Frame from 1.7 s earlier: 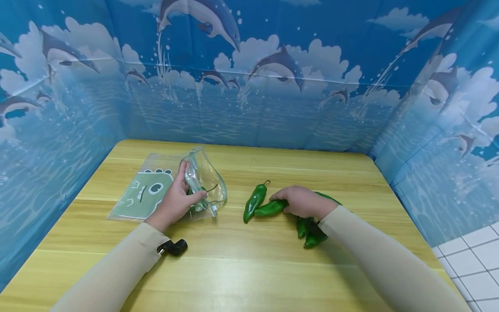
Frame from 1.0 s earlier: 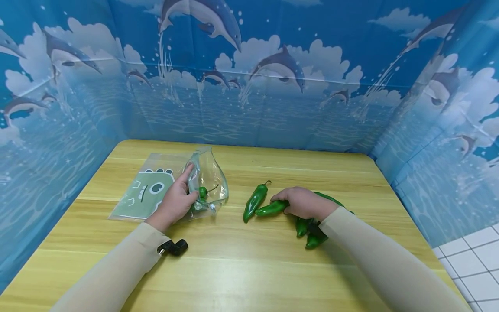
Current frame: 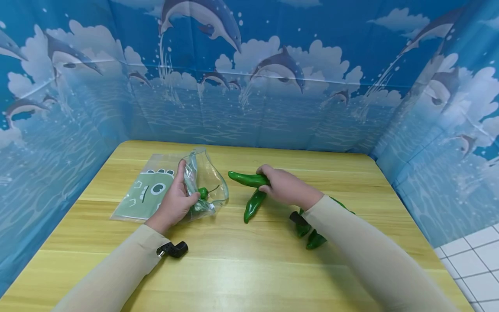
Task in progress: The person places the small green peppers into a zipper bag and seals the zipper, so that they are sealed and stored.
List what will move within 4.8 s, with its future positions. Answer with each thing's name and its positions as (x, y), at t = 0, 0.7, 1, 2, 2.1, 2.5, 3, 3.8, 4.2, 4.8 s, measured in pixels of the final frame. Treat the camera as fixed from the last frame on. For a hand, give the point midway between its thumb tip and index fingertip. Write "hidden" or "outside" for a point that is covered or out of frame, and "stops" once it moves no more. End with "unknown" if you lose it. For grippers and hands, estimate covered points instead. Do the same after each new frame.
small green pepper: (249, 179) (221, 177) (216, 179) (211, 182) (211, 182) (210, 182) (208, 182) (205, 183) stops
right hand: (265, 182) (238, 178) (233, 180) (229, 180) (229, 180) (228, 182) (227, 181) (220, 181) stops

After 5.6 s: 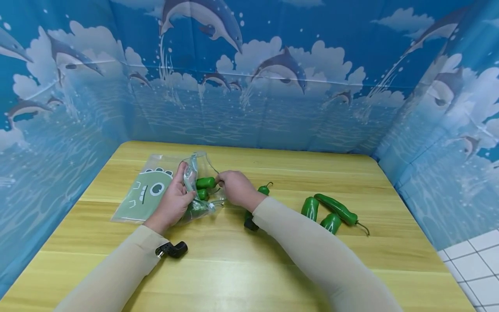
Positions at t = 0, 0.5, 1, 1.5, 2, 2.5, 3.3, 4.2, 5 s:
small green pepper: (263, 191) (263, 191) (263, 191) (263, 191) (263, 191) (263, 191) (263, 191) (257, 204) (255, 204)
right hand: (225, 183) (225, 183) (224, 185) (222, 185) (221, 185) (229, 179) (252, 182) (265, 196) (265, 201)

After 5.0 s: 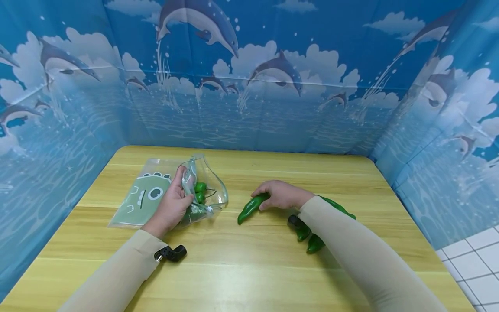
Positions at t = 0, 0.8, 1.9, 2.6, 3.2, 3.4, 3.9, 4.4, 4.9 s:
small green pepper: (253, 206) (250, 205) (251, 205) (249, 198) (237, 182) (234, 181) (228, 180) (223, 183) (220, 186)
right hand: (263, 203) (261, 206) (261, 207) (260, 198) (249, 183) (246, 182) (240, 182) (235, 185) (233, 188)

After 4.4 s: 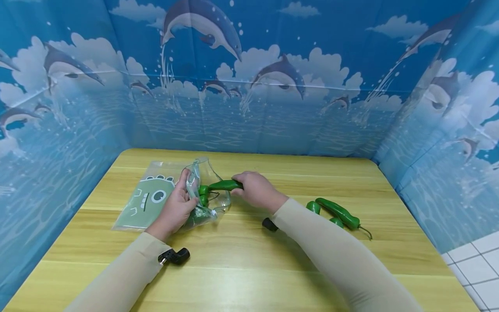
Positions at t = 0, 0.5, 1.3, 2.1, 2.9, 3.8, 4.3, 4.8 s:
small green pepper: (226, 185) (223, 188) (217, 189) (213, 191) (209, 192) stops
right hand: (238, 187) (236, 190) (231, 192) (231, 189) (224, 193) (228, 191) (232, 192) (232, 193)

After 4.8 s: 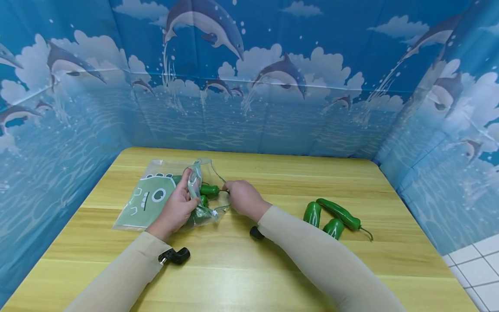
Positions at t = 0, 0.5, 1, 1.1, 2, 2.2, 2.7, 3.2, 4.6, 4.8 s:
right hand: (233, 193) (228, 192) (228, 191) (227, 191) (226, 191) (226, 191) (231, 189) (263, 181) (341, 206) (345, 210)

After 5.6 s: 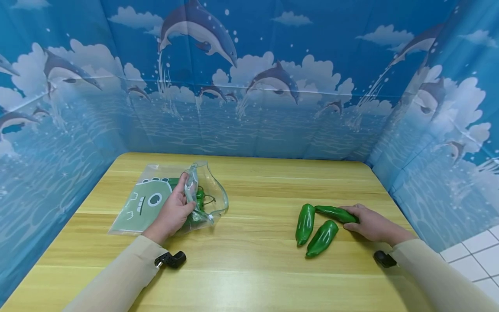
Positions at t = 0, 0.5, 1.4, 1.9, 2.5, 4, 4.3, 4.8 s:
slender green pepper: (337, 214) (337, 214) (336, 208) (325, 192) (307, 181) (249, 182) (240, 182) (227, 187)
right hand: (348, 218) (348, 218) (348, 211) (338, 199) (320, 185) (263, 184) (254, 184) (242, 189)

